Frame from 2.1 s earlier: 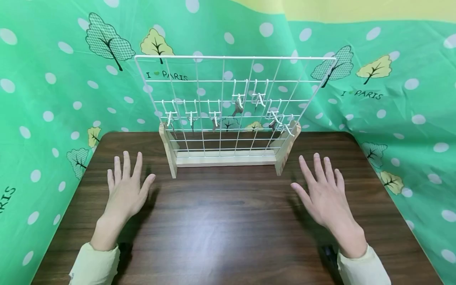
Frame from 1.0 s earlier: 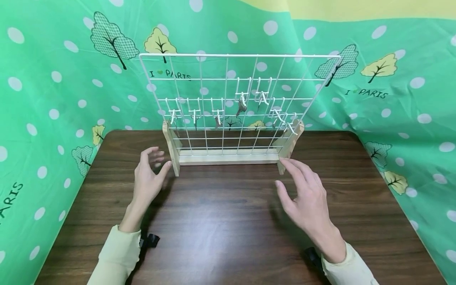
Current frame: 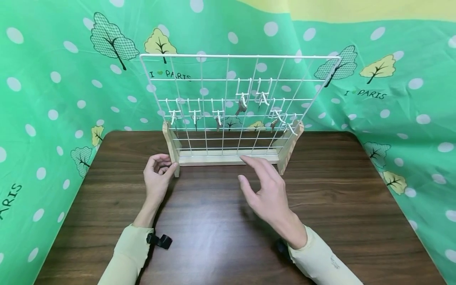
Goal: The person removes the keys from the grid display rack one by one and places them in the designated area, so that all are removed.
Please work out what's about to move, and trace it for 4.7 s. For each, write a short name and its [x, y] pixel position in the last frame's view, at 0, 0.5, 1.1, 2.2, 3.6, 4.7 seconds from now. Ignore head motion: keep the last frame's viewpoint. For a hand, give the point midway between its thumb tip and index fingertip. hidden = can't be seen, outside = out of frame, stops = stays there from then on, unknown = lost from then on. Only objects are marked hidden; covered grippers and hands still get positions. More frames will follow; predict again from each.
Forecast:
silver key: [173, 124] [173, 124] [173, 124] [173, 124] [173, 131] [178, 153]
right hand: [248, 166] [224, 155] [199, 144] [181, 130] [180, 126] [185, 144]

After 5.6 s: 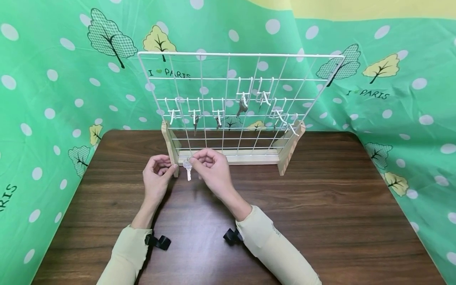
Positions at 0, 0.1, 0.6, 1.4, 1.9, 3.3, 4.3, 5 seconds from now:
silver key: [188, 168] [189, 168] [188, 173] [190, 180] [188, 185] [187, 190] stops
right hand: [197, 161] [197, 162] [196, 166] [197, 173] [196, 180] [195, 184] [192, 191] [191, 190]

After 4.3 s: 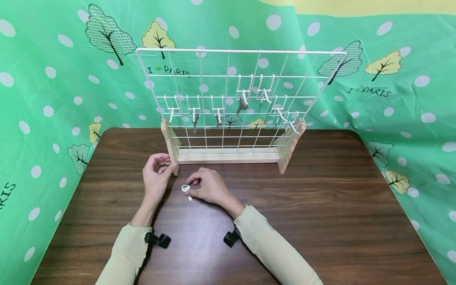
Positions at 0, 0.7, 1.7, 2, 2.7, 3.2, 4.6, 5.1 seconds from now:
right hand: [192, 190] [191, 188] [192, 189] [192, 189] [192, 184] [194, 172] [200, 135] [200, 130]

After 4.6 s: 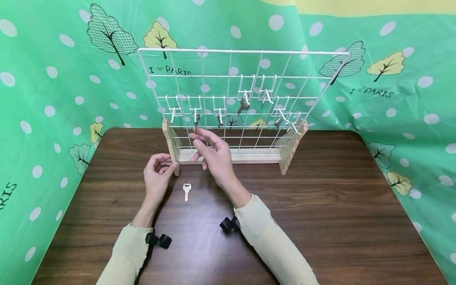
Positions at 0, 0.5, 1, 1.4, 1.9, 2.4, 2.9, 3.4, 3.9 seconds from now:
silver key: [197, 120] [197, 120] [199, 126] [197, 131] [193, 133] [193, 134] [194, 143] [202, 156] [204, 163]
right hand: [201, 135] [201, 131] [204, 133] [201, 135] [196, 134] [197, 135] [197, 145] [208, 154] [213, 158]

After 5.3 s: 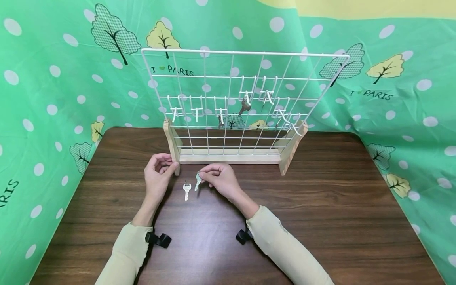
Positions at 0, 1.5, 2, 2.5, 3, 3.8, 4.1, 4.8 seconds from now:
silver key: [199, 180] [197, 189] stops
right hand: [205, 175] [204, 184] [203, 184] [202, 189] [203, 189] [204, 184] [205, 180] [209, 168]

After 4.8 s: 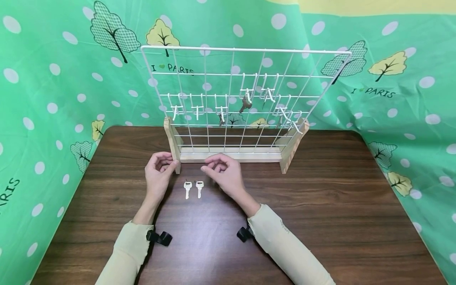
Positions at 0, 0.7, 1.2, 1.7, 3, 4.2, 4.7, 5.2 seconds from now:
dark metal key: [222, 119] [222, 119] [222, 119] [222, 123] [222, 126] [226, 133] [223, 145] [220, 152]
right hand: [210, 166] [226, 141] [232, 128] [230, 122] [230, 122] [234, 130] [233, 140] [230, 150]

